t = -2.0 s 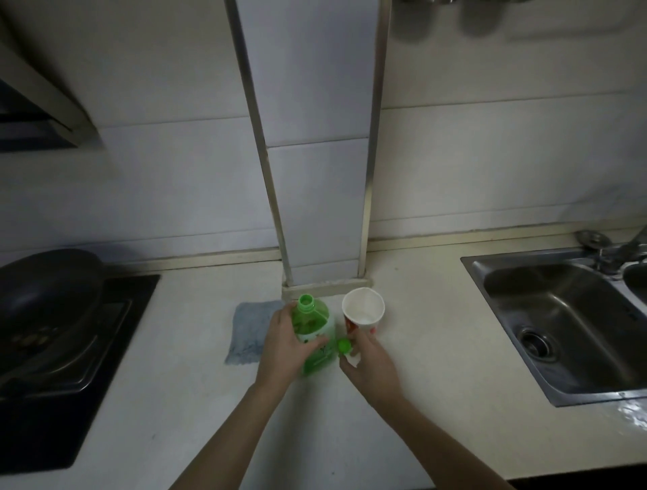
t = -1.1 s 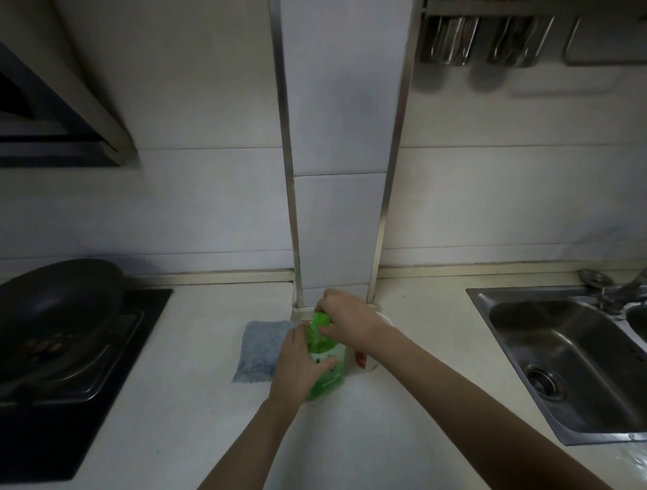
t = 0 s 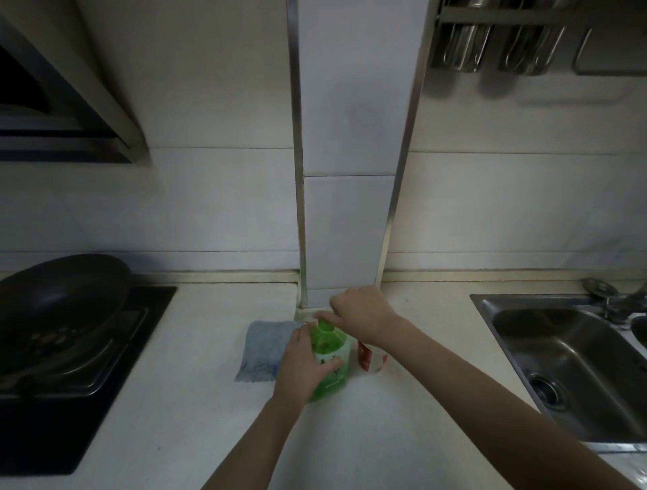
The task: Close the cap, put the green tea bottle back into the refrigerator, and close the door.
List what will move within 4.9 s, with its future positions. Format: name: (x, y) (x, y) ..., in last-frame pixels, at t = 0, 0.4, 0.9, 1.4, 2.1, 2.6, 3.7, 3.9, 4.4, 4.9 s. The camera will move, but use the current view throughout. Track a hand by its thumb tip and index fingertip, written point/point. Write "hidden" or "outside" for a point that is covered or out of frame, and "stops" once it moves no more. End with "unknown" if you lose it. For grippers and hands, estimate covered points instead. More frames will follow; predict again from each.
green tea bottle: (330, 361) (329, 362) (329, 363) (333, 365) (340, 364) (336, 363) (255, 280) (175, 292) outside hidden
green bottle cap: (326, 324) (324, 321) hidden hidden (334, 324) (331, 325) (239, 211) (145, 215) outside hidden
left hand: (342, 358)/(316, 324) (344, 358)/(319, 327) (343, 358)/(319, 328) (348, 362)/(326, 334) (352, 361)/(328, 330) (350, 372)/(321, 335) (277, 271)/(227, 248) (195, 282)/(141, 256) outside unknown
right hand: (315, 313)/(345, 314) (318, 325)/(320, 306) (309, 322)/(317, 309) (316, 330)/(329, 319) (334, 324)/(336, 309) (373, 354)/(373, 361) (291, 316)/(279, 305) (236, 322)/(218, 312) outside outside

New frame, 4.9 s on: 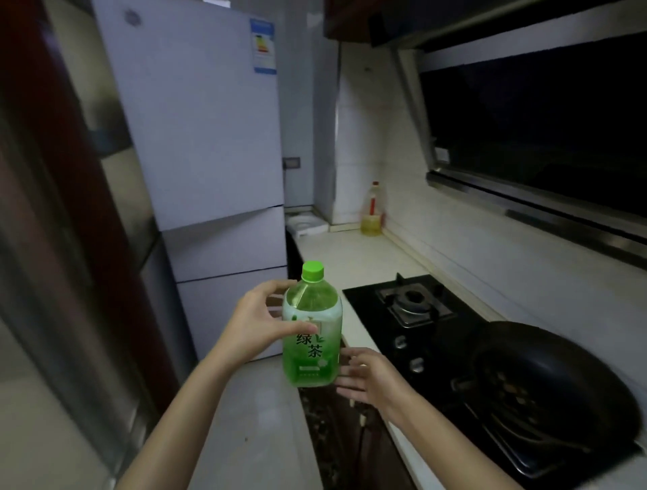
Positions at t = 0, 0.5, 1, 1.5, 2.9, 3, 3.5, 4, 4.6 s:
green tea bottle: (312, 331) (216, 280) (184, 212) (162, 195) (155, 170) (155, 171) (164, 183) (189, 187) (239, 200)
green bottle cap: (312, 270) (208, 232) (174, 176) (154, 160) (143, 138) (143, 139) (156, 148) (183, 150) (230, 160)
white upper refrigerator door: (202, 113) (202, 113) (202, 113) (202, 113) (199, 105) (199, 106) (199, 109) (210, 113) (237, 116)
left hand: (316, 333)/(300, 284) (220, 279)/(203, 249) (186, 211)/(171, 188) (161, 191)/(145, 170) (154, 160)/(139, 157) (155, 163)/(139, 158) (164, 176)/(149, 168) (189, 179)/(174, 171) (238, 190)/(223, 178)
right hand: (351, 365)/(339, 353) (262, 308)/(250, 304) (222, 238)/(211, 234) (195, 220)/(186, 217) (181, 188)/(175, 187) (181, 189)/(175, 188) (188, 199)/(184, 201) (215, 206)/(208, 206) (268, 221)/(260, 220)

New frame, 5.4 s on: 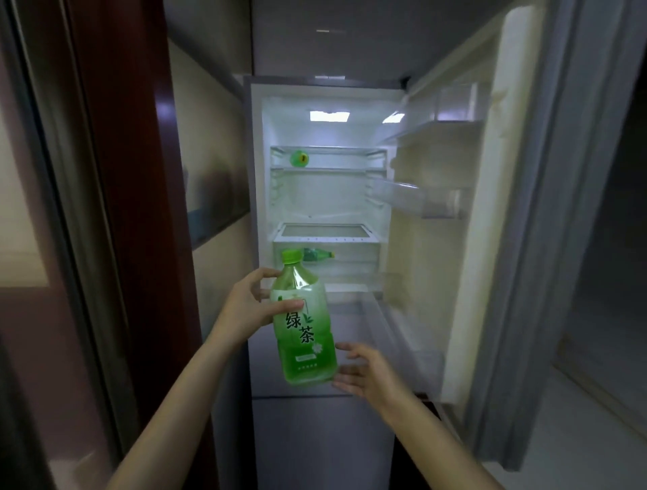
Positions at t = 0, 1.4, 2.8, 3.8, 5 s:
green tea bottle: (302, 323) (287, 221) (303, 210) stops
green bottle cap: (291, 256) (285, 188) (302, 182) stops
left hand: (306, 307)/(287, 276) (289, 215)/(277, 201) (305, 199)/(298, 190) (306, 204)/(298, 198) (275, 262)/(269, 248)
right hand: (348, 360)/(334, 351) (307, 243)/(300, 237) (307, 221)/(313, 219) (319, 226)/(323, 217) (308, 262)/(314, 250)

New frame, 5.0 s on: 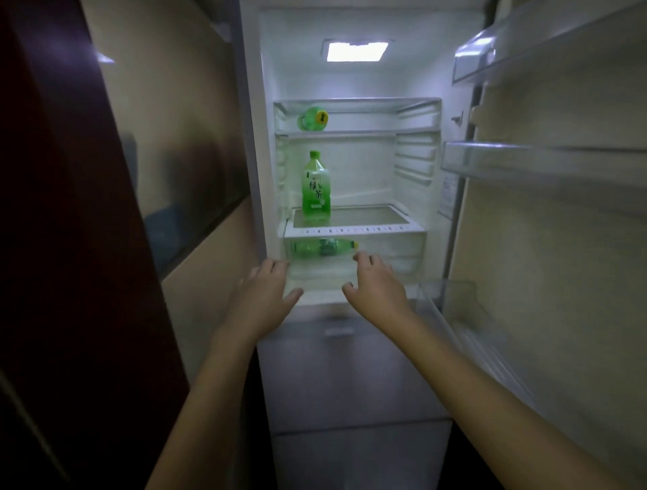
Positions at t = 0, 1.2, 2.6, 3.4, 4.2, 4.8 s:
white upper refrigerator door: (556, 222) (571, 202) (480, 166) (377, 161) (387, 152) (376, 154)
left hand: (300, 285)/(286, 261) outside/(546, 487) (498, 316)/(491, 228) (248, 220)/(220, 173) (264, 218)/(253, 171) (333, 330)/(313, 278)
right hand: (351, 282)/(357, 260) outside (478, 450)/(498, 369) (326, 274)/(310, 220) (321, 224)/(300, 190) (379, 335)/(378, 274)

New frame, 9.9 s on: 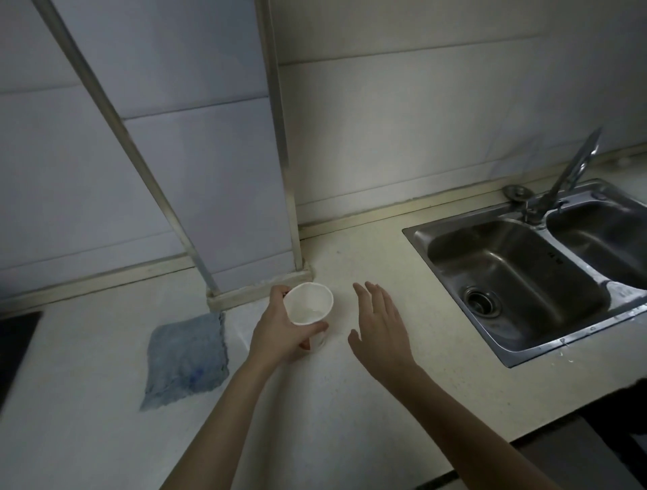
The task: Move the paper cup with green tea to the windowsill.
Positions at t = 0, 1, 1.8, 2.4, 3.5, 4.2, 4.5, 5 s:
red and white paper cup: (309, 311) (492, 258) outside outside outside outside outside outside
left hand: (331, 326)/(295, 292) (539, 304)/(521, 204) outside outside outside outside outside outside
right hand: (348, 326)/(355, 284) (520, 314)/(496, 314) outside outside outside outside outside outside

